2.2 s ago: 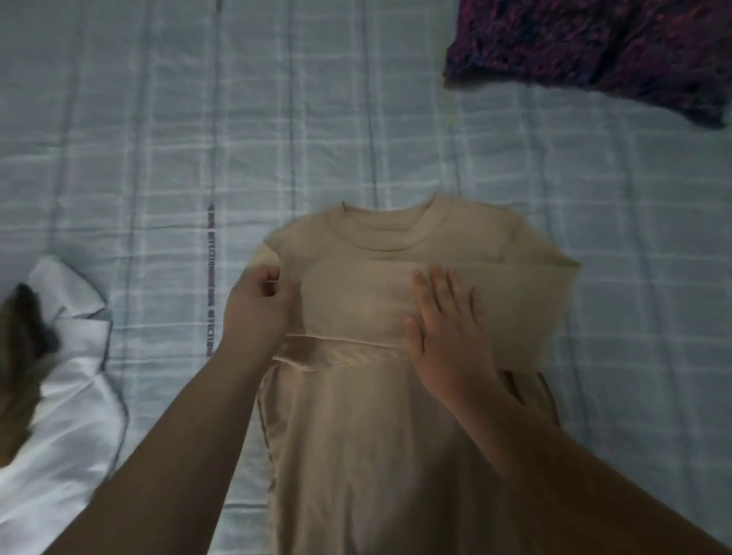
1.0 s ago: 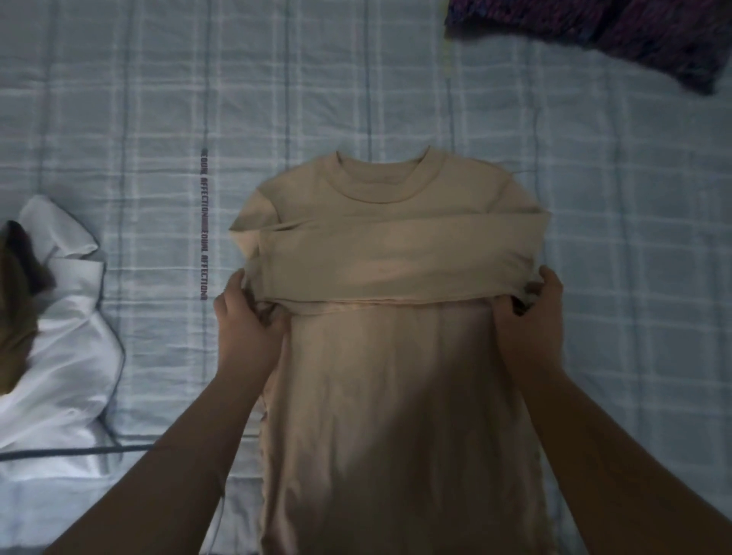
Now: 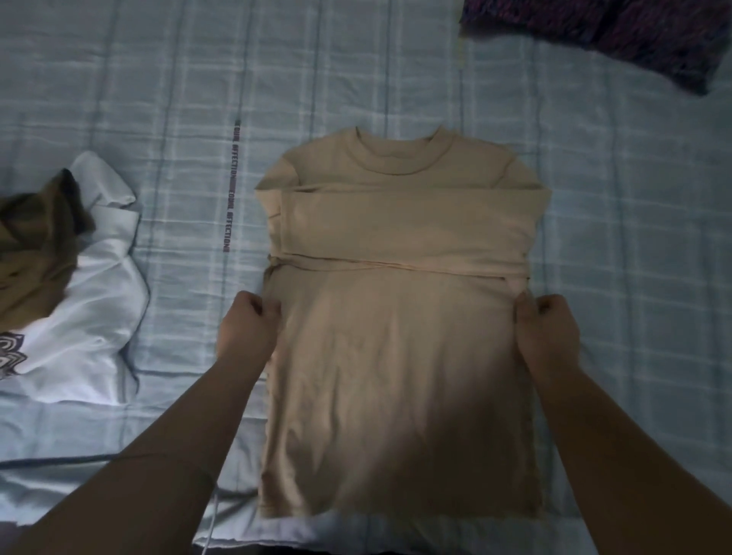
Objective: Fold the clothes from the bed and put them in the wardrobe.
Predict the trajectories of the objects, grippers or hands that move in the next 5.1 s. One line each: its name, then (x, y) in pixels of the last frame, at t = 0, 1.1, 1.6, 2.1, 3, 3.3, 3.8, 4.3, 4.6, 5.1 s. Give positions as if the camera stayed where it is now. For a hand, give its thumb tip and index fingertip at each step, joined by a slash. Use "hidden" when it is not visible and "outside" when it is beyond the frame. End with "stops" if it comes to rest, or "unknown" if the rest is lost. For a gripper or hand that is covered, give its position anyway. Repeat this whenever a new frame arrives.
beige long-sleeve shirt: (400, 315) (390, 342) (387, 381) (394, 353) (396, 258) (398, 247) stops
left hand: (273, 298)/(263, 309) (245, 498)/(252, 497) (235, 537)/(231, 548) (202, 417)/(207, 409) (271, 167)/(274, 169) (279, 163)/(272, 157) (345, 199)/(340, 169) (333, 248)/(326, 214) (317, 280)/(316, 247) (320, 274)/(316, 241)
right hand: (525, 295)/(532, 310) (539, 528)/(534, 530) outside (606, 440)/(596, 426) (529, 183)/(532, 173) (524, 175)/(532, 170) (480, 201)/(494, 180) (467, 259)/(478, 228) (469, 292)/(478, 260) (475, 290)/(479, 260)

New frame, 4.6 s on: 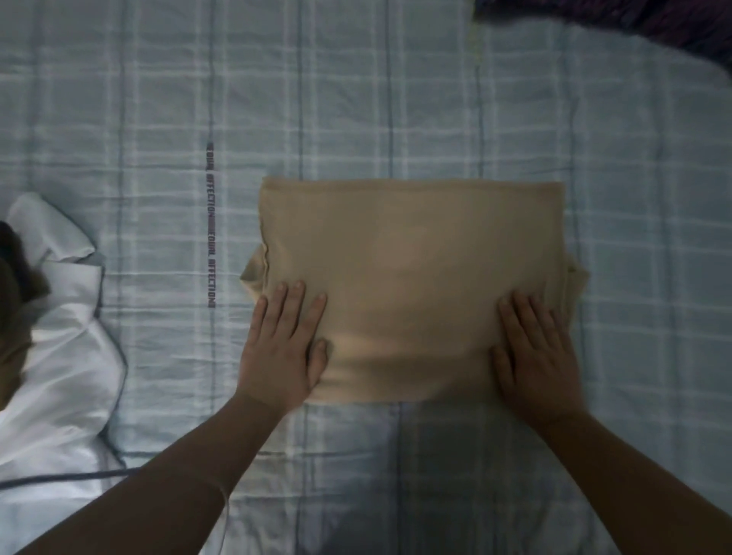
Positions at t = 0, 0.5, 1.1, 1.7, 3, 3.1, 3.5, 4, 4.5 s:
beige long-sleeve shirt: (412, 289) (416, 292) (413, 287) (416, 287) (298, 303) (304, 301) (322, 291) (324, 289) (348, 401)
left hand: (322, 337)/(317, 295) (325, 335)/(317, 293) (580, 276)/(560, 273) (576, 278)/(575, 225) (218, 352)/(224, 309) (240, 375)/(252, 329) (315, 413)/(308, 327) (284, 381)/(312, 320) (300, 531)/(333, 450)
right hand: (498, 341)/(506, 301) (506, 343)/(507, 303) (556, 357)/(572, 343) (545, 355)/(550, 351) (308, 402)/(286, 368) (341, 388)/(335, 345) (344, 413)/(348, 337) (379, 386)/(354, 326) (418, 521)/(394, 450)

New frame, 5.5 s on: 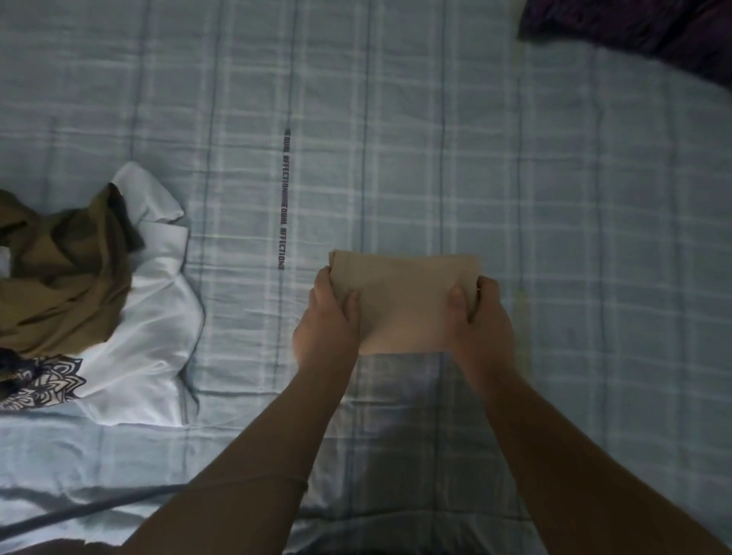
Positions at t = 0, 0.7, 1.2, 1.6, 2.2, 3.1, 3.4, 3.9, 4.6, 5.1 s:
beige long-sleeve shirt: (404, 303) (406, 296) (396, 303) (395, 303) (411, 396) hidden hidden hidden hidden hidden
left hand: (352, 290)/(325, 269) (369, 299)/(354, 260) (389, 311)/(377, 270) (353, 305)/(317, 288) (348, 360)/(347, 354) unknown
right hand: (456, 288)/(468, 284) (454, 289)/(475, 261) (414, 310)/(425, 272) (455, 308)/(486, 295) (461, 360)/(468, 348) unknown

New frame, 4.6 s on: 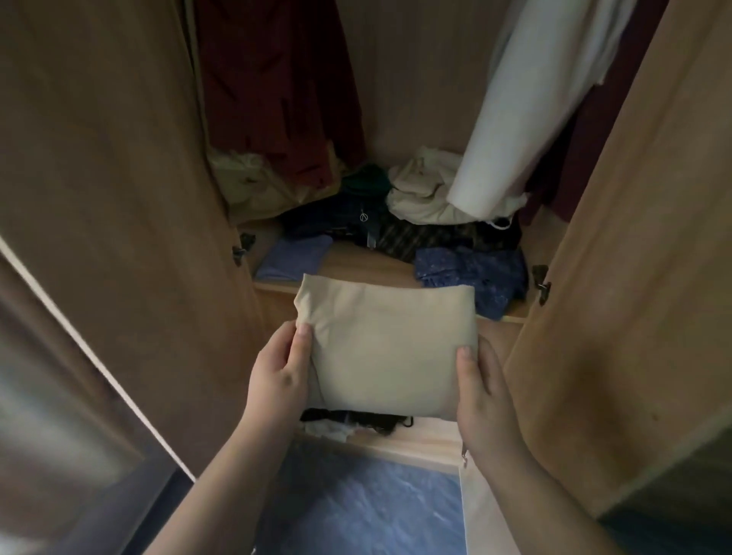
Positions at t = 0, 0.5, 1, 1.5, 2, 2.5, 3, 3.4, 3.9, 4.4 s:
beige long-sleeve shirt: (387, 347) (364, 232) (372, 249) (375, 252) (375, 238) (420, 293) hidden hidden hidden hidden
left hand: (305, 323)/(312, 349) (335, 240)/(340, 255) (352, 256)/(343, 260) (375, 280)/(376, 275) (392, 270)/(394, 259) outside/(590, 534) unknown
right hand: (462, 342)/(448, 331) (416, 254)/(413, 251) (411, 266)/(421, 264) (386, 278)/(394, 273) (417, 283)/(430, 276) outside unknown

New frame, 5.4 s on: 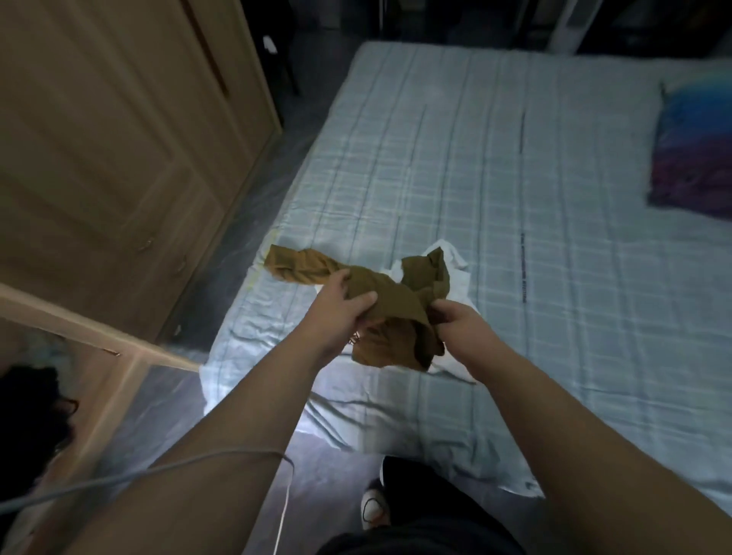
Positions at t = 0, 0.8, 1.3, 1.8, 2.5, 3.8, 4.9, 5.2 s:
olive-brown trousers: (387, 309) (563, 270) (686, 275) (700, 278) (651, 263) outside outside outside
left hand: (374, 296)/(362, 275) (588, 257)/(574, 206) outside outside outside unknown
right hand: (439, 340)/(408, 315) outside outside outside outside unknown

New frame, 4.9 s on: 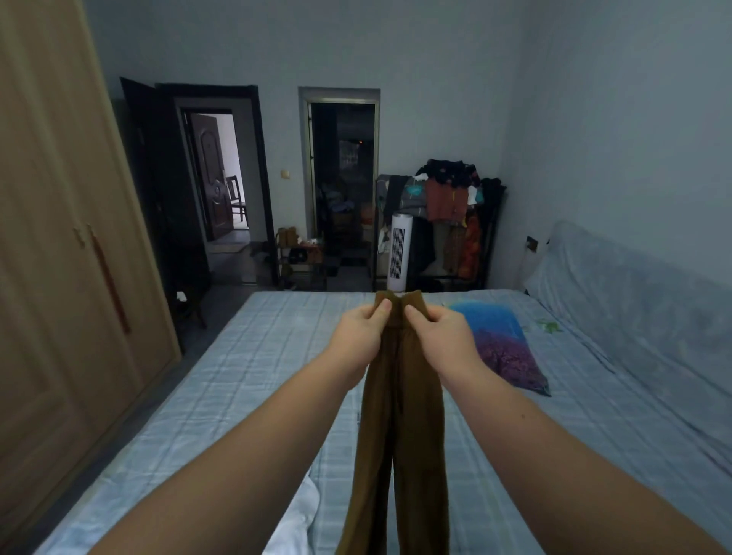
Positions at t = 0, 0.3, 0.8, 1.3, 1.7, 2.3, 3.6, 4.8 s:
olive-brown trousers: (400, 435) (390, 429) (378, 431) (369, 432) (372, 430) (396, 407) (434, 375) (391, 437)
left hand: (386, 301)/(400, 311) (404, 316)/(397, 304) (362, 320)/(377, 303) (346, 316)/(357, 302) (340, 319)/(350, 301) (333, 254)/(345, 240) (385, 275)/(389, 273) (367, 386)/(364, 386)
right hand: (408, 303)/(399, 309) (404, 335)/(393, 311) (434, 306)/(424, 303) (415, 347)/(402, 343) (421, 335)/(418, 339) (431, 290)/(426, 249) (469, 287)/(460, 274) (406, 387)/(405, 385)

